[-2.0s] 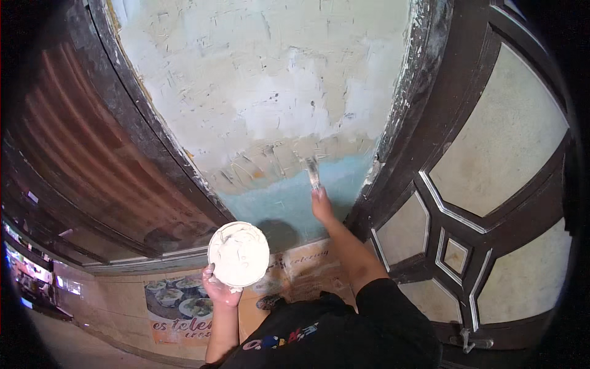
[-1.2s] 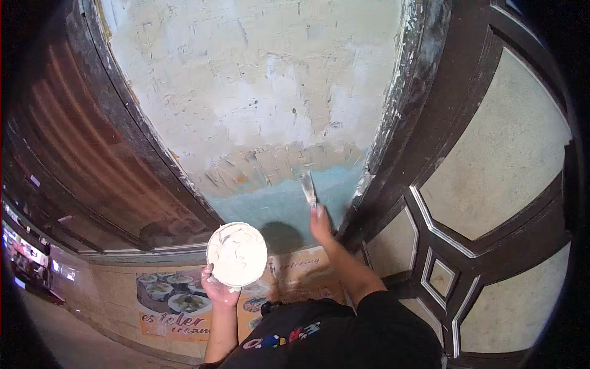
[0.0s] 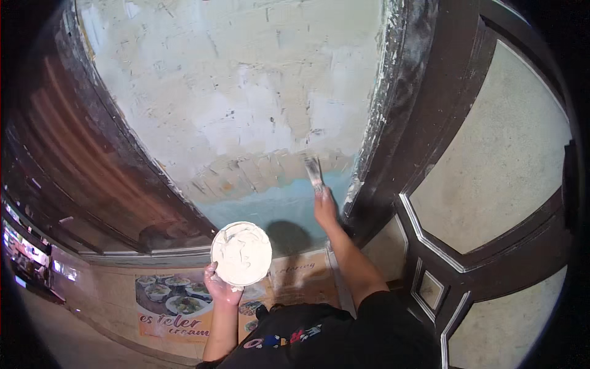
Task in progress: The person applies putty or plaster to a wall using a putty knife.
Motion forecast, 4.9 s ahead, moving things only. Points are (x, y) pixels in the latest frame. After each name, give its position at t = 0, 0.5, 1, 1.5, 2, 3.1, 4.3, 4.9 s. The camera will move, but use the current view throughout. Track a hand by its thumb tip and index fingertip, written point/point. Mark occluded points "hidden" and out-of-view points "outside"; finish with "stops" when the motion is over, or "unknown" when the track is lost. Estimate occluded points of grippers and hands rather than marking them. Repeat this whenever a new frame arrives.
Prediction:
white tub of putty: (242, 254) (243, 255) (228, 257) (210, 254) (210, 256) (247, 256) (196, 256) (192, 259)
putty knife: (315, 175) (342, 197) (270, 196) (282, 168) (333, 181) (330, 206) (277, 217) (284, 188)
left hand: (213, 264)/(225, 244) (214, 267)/(227, 245) (199, 268)/(213, 248) (182, 264)/(196, 245) (181, 264)/(197, 246) (218, 264)/(233, 245) (171, 265)/(183, 247) (168, 264)/(181, 248)
right hand: (318, 193)/(322, 190) (337, 212)/(338, 210) (288, 204)/(293, 195) (298, 179)/(308, 170) (327, 197)/(331, 197) (327, 220)/(334, 213) (279, 227)/(282, 221) (290, 206)/(294, 201)

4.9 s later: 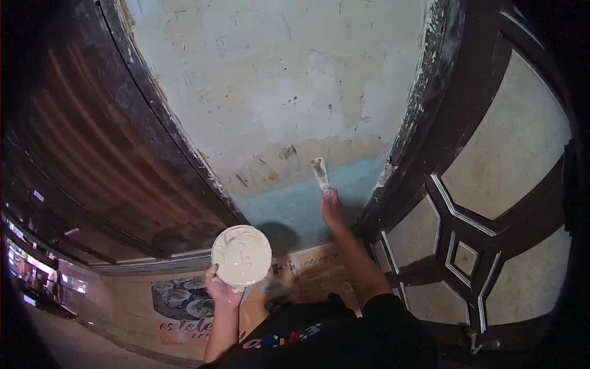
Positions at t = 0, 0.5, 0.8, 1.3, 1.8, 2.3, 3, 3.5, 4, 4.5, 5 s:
white tub of putty: (242, 256) (256, 257) (261, 256) (257, 249) (237, 253) (224, 257) (232, 257) (254, 252) (269, 264) (238, 276) (228, 275)
putty knife: (322, 177) (342, 198) (333, 200) (313, 229) (315, 183) (319, 171) (333, 203) (329, 178) (322, 173) (314, 189) (301, 196)
left hand: (216, 264)/(227, 246) (228, 268)/(240, 248) (233, 268)/(244, 247) (231, 260)/(243, 241) (210, 265)/(222, 246) (197, 267)/(209, 250) (204, 268)/(217, 250) (228, 260)/(241, 243) (243, 274)/(254, 257) (212, 285)/(225, 269) (203, 283)/(216, 266)
right hand: (329, 194)/(331, 190) (342, 215)/(342, 213) (340, 216)/(332, 219) (328, 235)/(330, 229) (315, 201)/(324, 195) (314, 191)/(323, 186) (329, 215)/(336, 215) (330, 196)/(337, 191) (322, 193)/(331, 188) (311, 205)/(318, 203) (301, 211)/(308, 209)

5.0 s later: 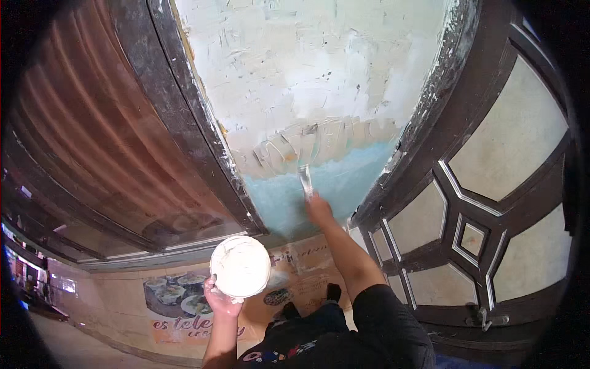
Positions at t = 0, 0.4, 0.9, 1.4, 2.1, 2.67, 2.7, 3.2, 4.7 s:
white tub of putty: (240, 267) (243, 268) (235, 267) (230, 268) (227, 273) (231, 268) (232, 267) (244, 258) (258, 257)
putty knife: (306, 182) (299, 164) (295, 176) (292, 188) (269, 177) (271, 193) (271, 192) (308, 171) (336, 165)
left hand: (212, 278)/(225, 258) (214, 278)/(226, 259) (208, 280)/(220, 260) (202, 281)/(213, 261) (200, 286)/(211, 265) (204, 281)/(215, 260) (204, 280)/(216, 259) (215, 273)/(227, 252) (227, 271)/(240, 248)
right hand: (307, 198)/(313, 196) (300, 184)/(307, 181) (297, 194)/(304, 192) (294, 201)/(300, 199) (273, 198)/(280, 192) (289, 203)/(292, 195) (291, 199)/(294, 191) (325, 170)/(328, 162) (332, 188)/(340, 183)

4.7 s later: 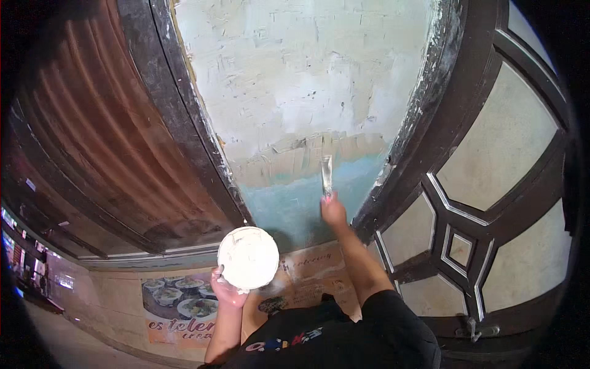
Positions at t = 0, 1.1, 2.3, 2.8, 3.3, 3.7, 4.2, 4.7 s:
white tub of putty: (248, 257) (251, 258) (229, 275) (231, 273) (245, 256) (234, 260) (219, 274) (215, 271)
putty knife: (327, 177) (313, 196) (294, 181) (296, 215) (282, 239) (298, 215) (285, 206) (279, 210)
left hand: (219, 268)/(232, 249) (223, 273)/(234, 252) (204, 287)/(214, 267) (205, 286)/(215, 266) (218, 267)/(231, 248) (209, 274)/(220, 253) (195, 287)/(205, 267) (190, 284)/(200, 265)
right hand: (323, 199)/(331, 194) (310, 211)/(319, 205) (291, 204)/(301, 200) (296, 231)/(298, 230) (308, 244)/(302, 236) (309, 229)/(312, 221) (283, 221)/(292, 217) (276, 225)/(285, 222)

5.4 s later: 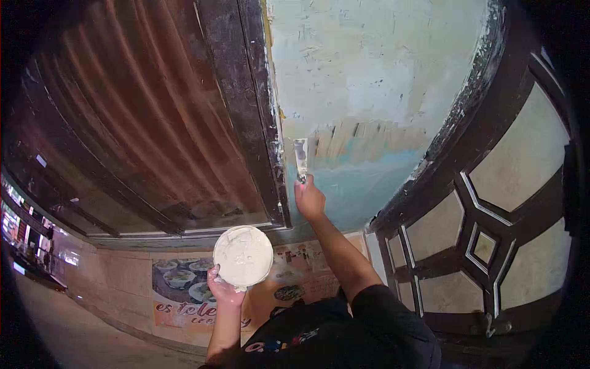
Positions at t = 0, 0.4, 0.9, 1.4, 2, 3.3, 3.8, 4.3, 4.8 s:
white tub of putty: (243, 256) (243, 256) (246, 257) (269, 247) (284, 243) hidden (319, 229) (306, 213) (290, 203)
putty knife: (301, 161) (299, 172) (307, 196) (392, 158) (388, 157) (386, 168) (358, 161) (329, 157) (325, 159)
left hand: (217, 267)/(228, 248) (214, 267)/(228, 248) (219, 267)/(232, 248) (239, 259)/(251, 239) (257, 258)/(266, 237) unknown
right hand: (300, 187)/(310, 183) (297, 195)/(306, 191) (316, 210)/(320, 204) (399, 164)/(405, 161) (397, 164)/(403, 158) (397, 173)/(398, 166) (375, 165)/(378, 159) (351, 163)/(355, 155) (350, 161)/(354, 154)

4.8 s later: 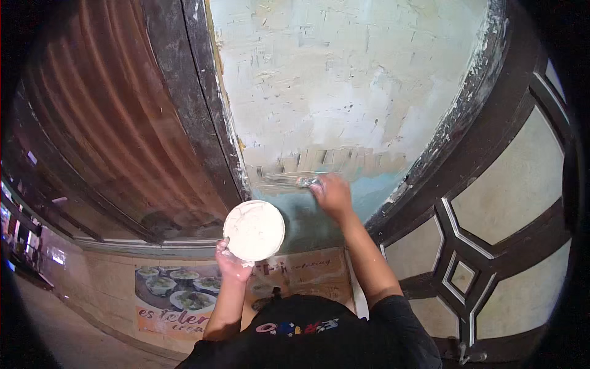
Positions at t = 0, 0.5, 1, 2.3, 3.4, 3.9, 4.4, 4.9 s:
white tub of putty: (254, 231) (257, 234) (256, 239) (278, 257) (294, 246) (286, 254) (280, 253) (280, 237)
putty knife: (295, 183) (291, 182) (351, 190) (384, 175) (328, 184) (379, 193) (328, 180) (363, 208)
left hand: (224, 240)/(239, 223) (228, 242)/(243, 224) (230, 247)/(244, 230) (254, 272)/(262, 251) (267, 259)/(276, 238) (262, 268)/(269, 248) (256, 267)/(263, 246) (253, 248)/(264, 229)
right hand: (320, 186)/(326, 178) (320, 185)/(325, 176) (369, 196)/(372, 190) (397, 183)/(400, 176) (347, 190)/(352, 183) (390, 197)/(393, 192) (348, 186)/(355, 178) (367, 223)/(366, 226)

